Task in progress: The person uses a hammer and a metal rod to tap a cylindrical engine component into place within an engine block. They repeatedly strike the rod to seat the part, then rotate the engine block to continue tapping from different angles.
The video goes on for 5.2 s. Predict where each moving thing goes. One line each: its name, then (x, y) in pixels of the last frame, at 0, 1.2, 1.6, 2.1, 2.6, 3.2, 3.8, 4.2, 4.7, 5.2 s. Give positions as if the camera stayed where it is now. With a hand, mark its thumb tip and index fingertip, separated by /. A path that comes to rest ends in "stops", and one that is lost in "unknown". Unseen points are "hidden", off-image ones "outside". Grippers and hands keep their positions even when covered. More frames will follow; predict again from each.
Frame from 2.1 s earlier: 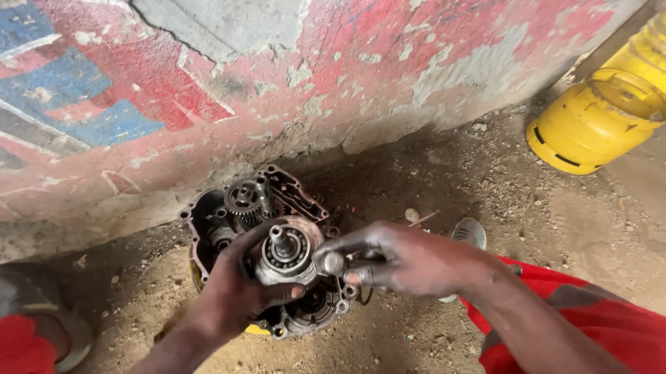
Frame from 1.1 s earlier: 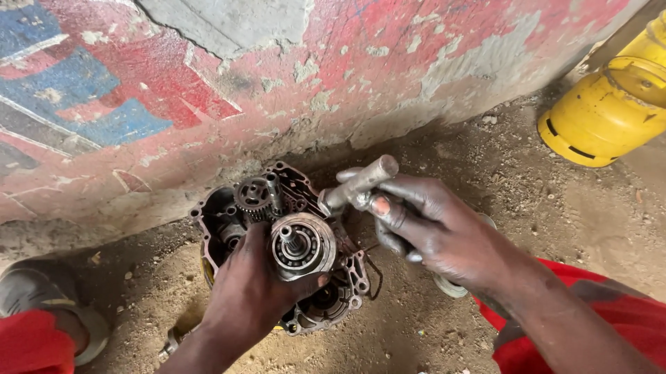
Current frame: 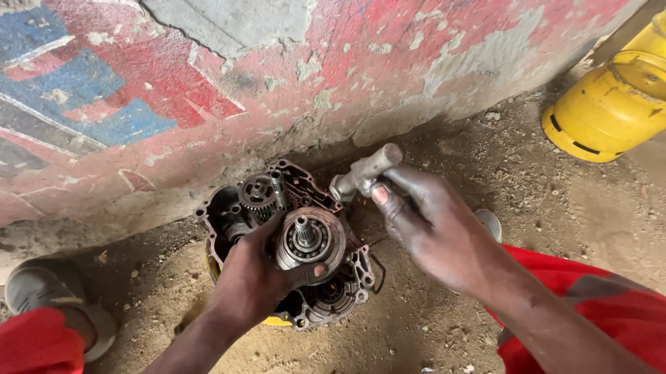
T-shaped metal hammer: (369, 185) (353, 215) (387, 220) (379, 268) (376, 250) (394, 214) (396, 180) (395, 182) (410, 160) (390, 178)
engine block half with gears: (283, 247) (283, 247) (274, 256) (270, 263) (272, 260) (283, 240) (308, 232) (316, 232) (286, 231) (289, 232)
round crankshaft with bearing: (310, 243) (310, 248) (304, 252) (302, 260) (303, 253) (323, 234) (353, 222) (349, 219) (335, 218) (335, 214)
left hand: (327, 278)/(291, 214) (304, 270)/(288, 224) (211, 203)/(205, 214) (225, 209)/(220, 207) (215, 218)/(207, 211) (217, 213)/(214, 207) (244, 232)/(241, 228) (247, 245)/(238, 227) (335, 245)/(300, 209) (339, 239)/(292, 199)
right hand: (381, 223)/(342, 204) (324, 235)/(331, 216) (363, 221)/(368, 235) (344, 268)/(355, 288) (355, 254)/(357, 268) (372, 222)/(381, 235) (376, 191)/(378, 198) (378, 191)/(373, 189) (410, 172)/(411, 174) (401, 196)/(393, 167)

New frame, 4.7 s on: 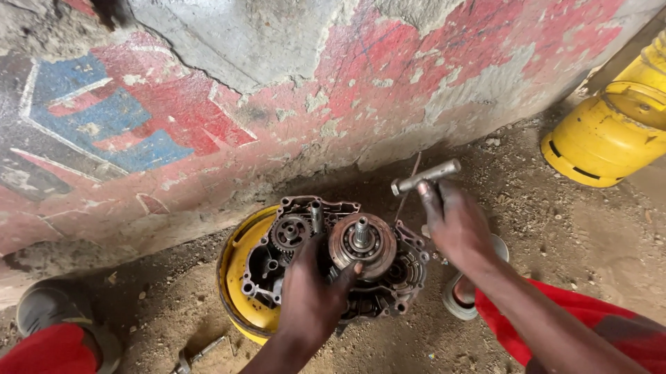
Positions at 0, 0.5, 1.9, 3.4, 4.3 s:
T-shaped metal hammer: (429, 190) (413, 208) (407, 218) (416, 220) (369, 276)
left hand: (362, 272)/(326, 236) (367, 266)/(319, 226) (334, 251)/(332, 259) (337, 257)/(329, 245) (308, 257)/(331, 258)
right hand: (430, 202)/(430, 203) (424, 225)/(415, 197) (416, 239)/(399, 222) (425, 242)/(407, 227) (382, 284)/(366, 273)

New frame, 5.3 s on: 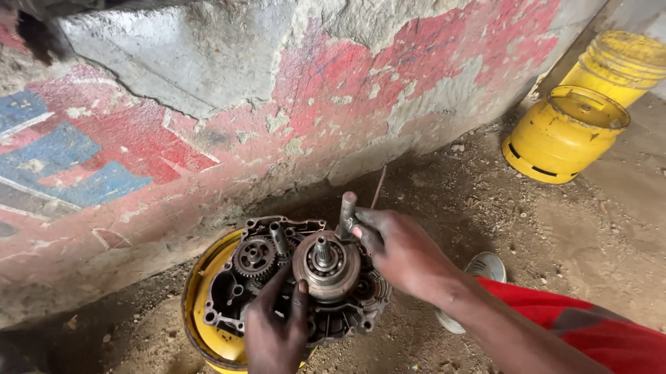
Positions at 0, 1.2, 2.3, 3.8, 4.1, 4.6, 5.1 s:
T-shaped metal hammer: (353, 224) (344, 212) (346, 230) (368, 231) (361, 252) (365, 254) (372, 223)
left hand: (302, 280)/(288, 258) (292, 280)/(280, 277) (308, 292)/(283, 278) (328, 297)/(287, 258) (330, 297)/(287, 255) (330, 298)/(296, 253) (305, 293)/(277, 260)
right hand: (362, 238)/(349, 221) (356, 230)/(347, 201) (353, 239)/(341, 236) (385, 249)/(369, 234) (381, 276)/(370, 263) (378, 272)/(368, 259) (378, 238)/(372, 223)

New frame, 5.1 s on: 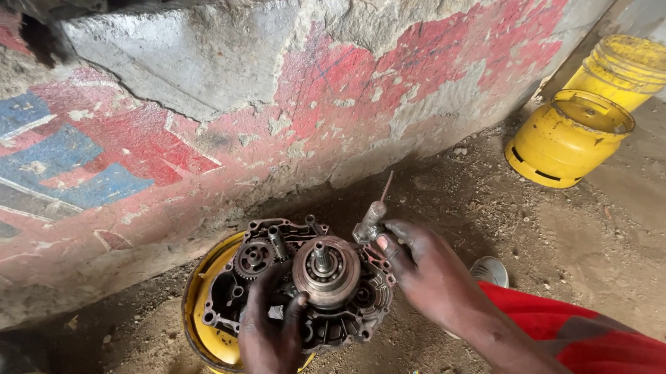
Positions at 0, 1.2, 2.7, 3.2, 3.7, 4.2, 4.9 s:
T-shaped metal hammer: (375, 232) (384, 274) (397, 279) (448, 244) (430, 269) (336, 346) (337, 359)
engine block half with gears: (299, 287) (303, 283) (302, 286) (298, 285) (305, 274) (300, 268) (305, 273)
round crankshaft with bearing: (326, 271) (334, 269) (333, 271) (329, 271) (333, 260) (328, 256) (332, 261)
left hand: (306, 299)/(279, 266) (335, 308)/(301, 271) (333, 305)/(300, 265) (335, 305)/(299, 266) (339, 296)/(298, 255) (334, 293)/(295, 252) (341, 294)/(303, 252)
right hand: (381, 247)/(374, 231) (392, 298)/(379, 291) (420, 293)/(392, 301) (435, 274)/(415, 279) (413, 248)/(405, 252) (394, 260)/(387, 271) (390, 271)/(385, 279)

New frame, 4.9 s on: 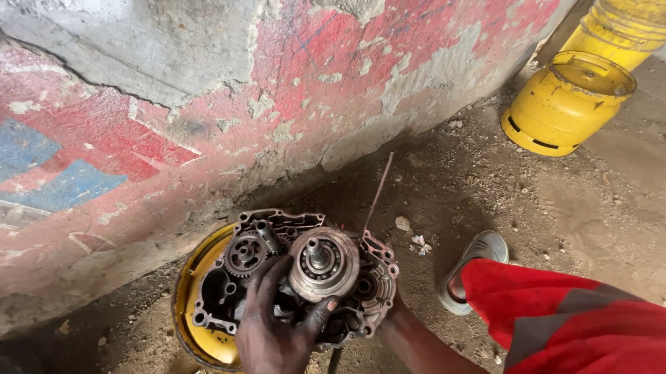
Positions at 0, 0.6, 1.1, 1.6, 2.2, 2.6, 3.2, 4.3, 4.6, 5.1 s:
T-shaped metal hammer: (337, 353) (402, 299) (401, 227) (387, 210) (364, 260) (378, 235) (380, 259) (376, 253) (437, 162) (448, 169)
left hand: (335, 298)/(291, 256) (338, 302)/(279, 261) (328, 299)/(285, 251) (318, 302)/(285, 261) (320, 302)/(287, 262) (304, 298)/(286, 258) (285, 288)/(285, 281) (330, 303)/(289, 261) (301, 299)/(290, 298) (290, 292)/(288, 285)
right hand: (387, 260)/(382, 269) (399, 264)/(395, 274) (403, 245)/(393, 243) (396, 232)/(390, 244) (374, 271)/(375, 296) (389, 250)/(371, 235) (388, 257)/(396, 288) (376, 259)/(381, 286) (422, 197)/(391, 192) (431, 204)/(399, 194)

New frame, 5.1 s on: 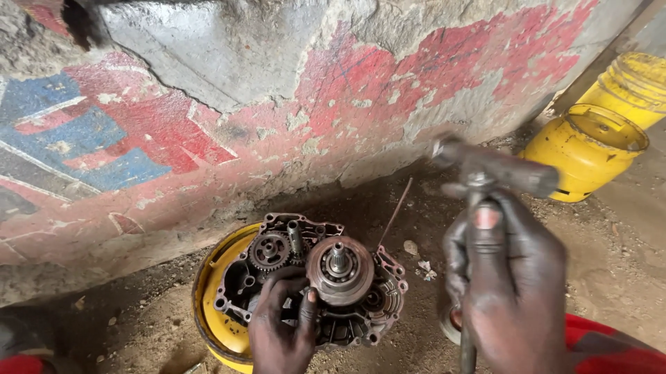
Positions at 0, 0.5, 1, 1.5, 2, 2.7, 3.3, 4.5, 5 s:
T-shaped metal hammer: (480, 192) (453, 201) (436, 221) (409, 238) (399, 249) (425, 230) (395, 254) (371, 235) (382, 271)
left hand: (314, 292)/(309, 286) (307, 291)/(305, 270) (309, 291)/(308, 273) (313, 294)/(305, 266) (316, 293)/(302, 262) (318, 296)/(306, 259) (318, 296)/(309, 261) (347, 314)/(303, 263) (326, 307)/(307, 270)
right hand: (461, 221)/(431, 210) (446, 229)/(419, 211) (434, 245)/(404, 236) (411, 260)/(390, 261) (405, 268)/(380, 270) (424, 249)/(409, 223) (384, 269)/(398, 293) (359, 249)/(362, 234) (364, 286)/(368, 282)

